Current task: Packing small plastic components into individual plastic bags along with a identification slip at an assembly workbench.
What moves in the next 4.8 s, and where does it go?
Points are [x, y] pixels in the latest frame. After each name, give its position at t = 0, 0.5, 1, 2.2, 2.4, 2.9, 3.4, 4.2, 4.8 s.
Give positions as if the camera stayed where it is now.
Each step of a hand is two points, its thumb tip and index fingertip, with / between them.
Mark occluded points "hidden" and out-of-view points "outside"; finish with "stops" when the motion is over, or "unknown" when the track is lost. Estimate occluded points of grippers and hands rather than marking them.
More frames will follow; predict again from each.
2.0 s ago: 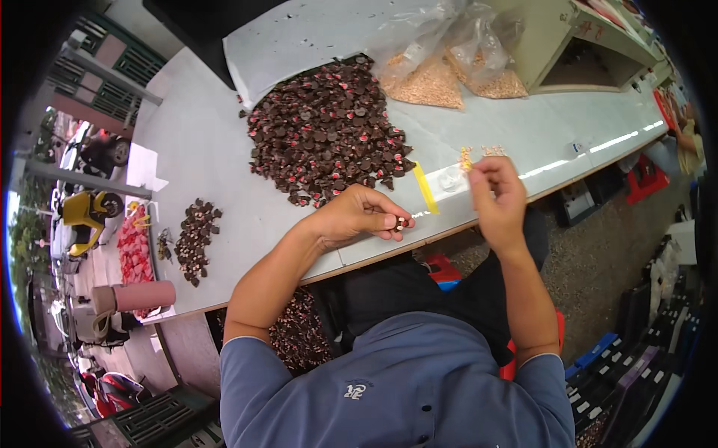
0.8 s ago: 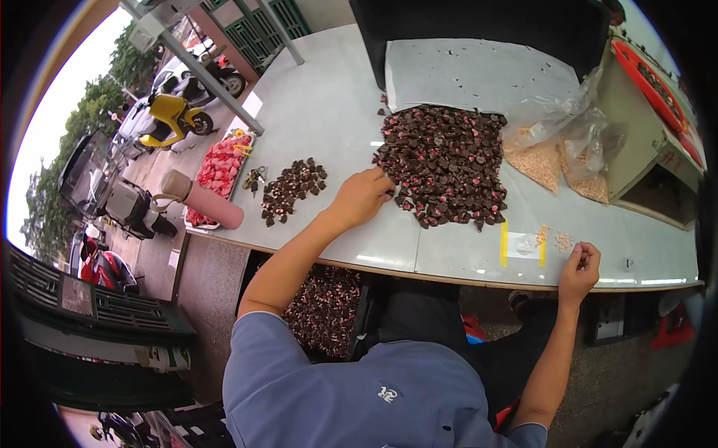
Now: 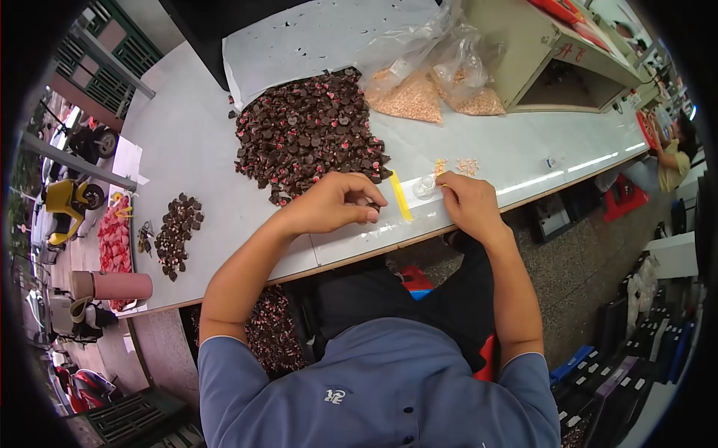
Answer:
small dark brown plastic part: [375, 207] [378, 219] stops
left hand: [375, 217]/[381, 206] [379, 227]/[385, 217] stops
right hand: [448, 186]/[444, 181] [448, 185]/[444, 180] [449, 185]/[450, 182] [453, 189]/[455, 188] [445, 192]/[447, 190] [447, 191]/[449, 189] [466, 181]/[473, 187] [454, 183]/[451, 179] [454, 188]/[458, 185]

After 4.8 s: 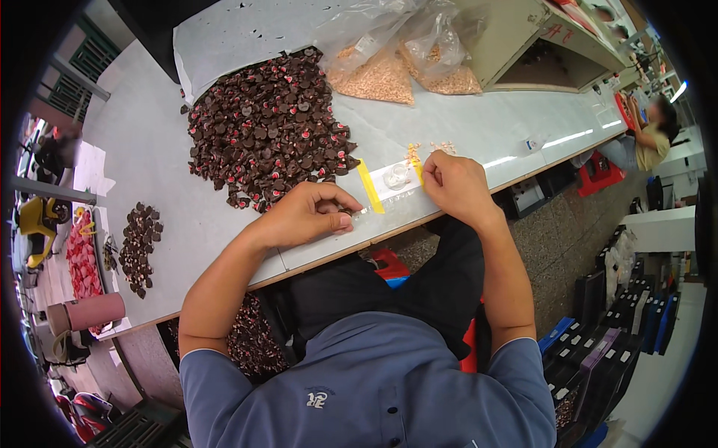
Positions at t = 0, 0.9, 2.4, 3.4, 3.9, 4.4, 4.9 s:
small dark brown plastic part: [347, 213] [361, 218] [364, 214] [362, 207] [358, 206] [358, 204] [353, 208]
left hand: [350, 224]/[355, 214] [358, 222]/[360, 217] [361, 221]/[371, 209] [356, 198]/[364, 199] [355, 197]/[362, 199] [352, 197]/[357, 192] [350, 207]/[355, 198]
right hand: [429, 174]/[434, 171] [378, 212]/[381, 207] [424, 169]/[426, 167] unknown

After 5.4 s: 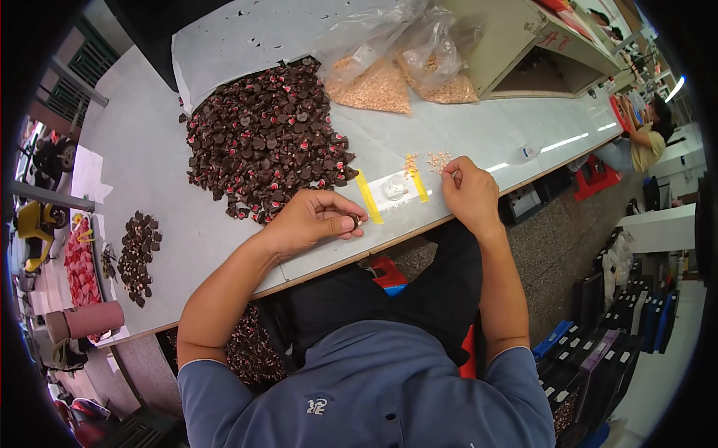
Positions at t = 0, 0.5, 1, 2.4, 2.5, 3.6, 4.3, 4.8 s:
small dark brown plastic part: [355, 221] [357, 220] [355, 234] [367, 224] [367, 225] [364, 222] [354, 226] [342, 188]
left hand: [352, 221]/[359, 213] [353, 221]/[360, 214] [354, 228]/[356, 229] [362, 225]/[369, 218] [363, 225]/[370, 219] [359, 219]/[369, 214] [349, 222]/[360, 218] [328, 190]/[338, 177]
right hand: [447, 173]/[451, 172] [443, 176]/[447, 176] [365, 227]/[368, 222] [418, 183]/[421, 182] [417, 183]/[420, 182] [371, 216]/[373, 215] [407, 182]/[414, 180] [468, 159]/[465, 158]

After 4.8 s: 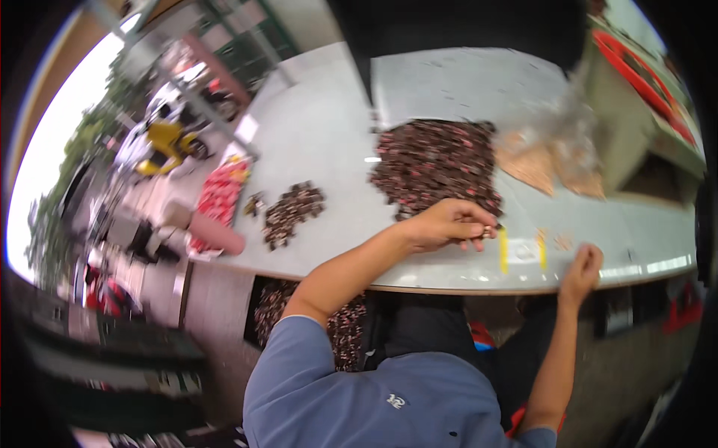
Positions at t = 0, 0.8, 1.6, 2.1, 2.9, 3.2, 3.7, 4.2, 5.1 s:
small dark brown plastic part: hidden hidden hidden [410, 237] [392, 237] [385, 239] [386, 245] [385, 246] hidden
left hand: [478, 229]/[486, 223] [306, 191]/[300, 181] [389, 224]/[384, 208] [418, 241]/[413, 233] [406, 239]/[404, 230] [402, 240]/[400, 232] [402, 245]/[401, 238] [401, 246]/[400, 238] [458, 287]/[467, 283]
right hand: [583, 247]/[581, 245] [579, 239]/[575, 242] [576, 234]/[573, 236] [574, 234]/[572, 238] [573, 235]/[571, 236] [576, 238]/[575, 236] [549, 238]/[548, 236] [552, 233]/[550, 226] [542, 247]/[545, 242]

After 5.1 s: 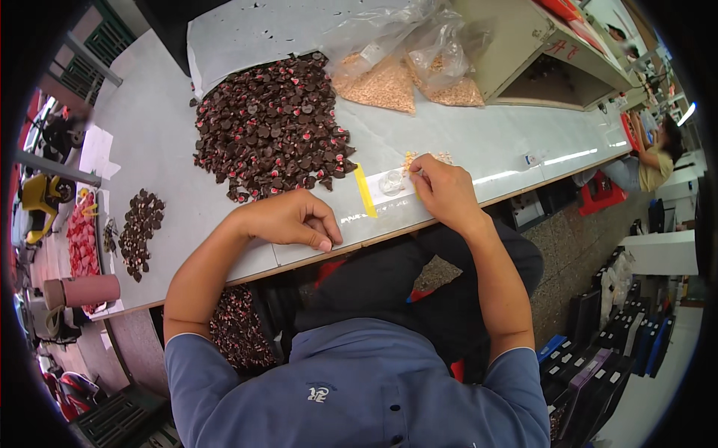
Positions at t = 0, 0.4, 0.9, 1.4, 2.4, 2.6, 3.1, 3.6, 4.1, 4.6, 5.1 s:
right hand: [416, 175]/[418, 169] [409, 176]/[413, 173] [390, 222]/[395, 219] [359, 215]/[362, 211] [372, 214]/[371, 209] [409, 186]/[408, 184] [412, 178]/[415, 176] [380, 208]/[380, 206] [358, 213]/[358, 211] [437, 177]/[436, 175] [442, 173]/[444, 169]

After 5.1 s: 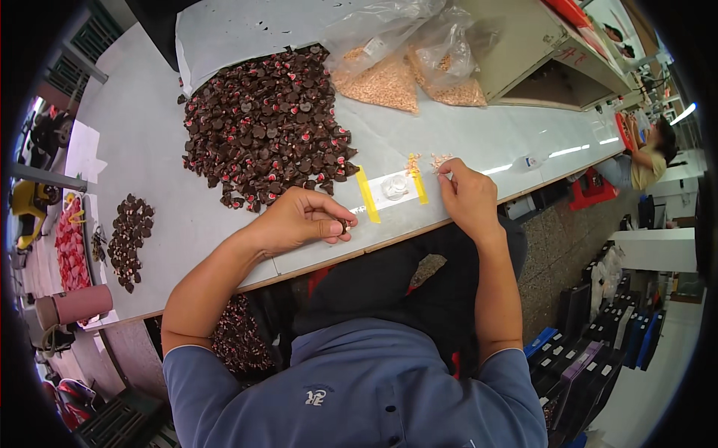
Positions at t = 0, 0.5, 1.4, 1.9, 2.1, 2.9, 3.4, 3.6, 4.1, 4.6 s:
right hand: [445, 175]/[447, 170] [384, 216]/[389, 216] [363, 225]/[363, 220] [361, 225]/[360, 222] [360, 224]/[360, 222] [417, 182]/[420, 180] [371, 216]/[371, 214] [364, 215]/[365, 213] [361, 215]/[366, 208] [403, 190]/[408, 183]

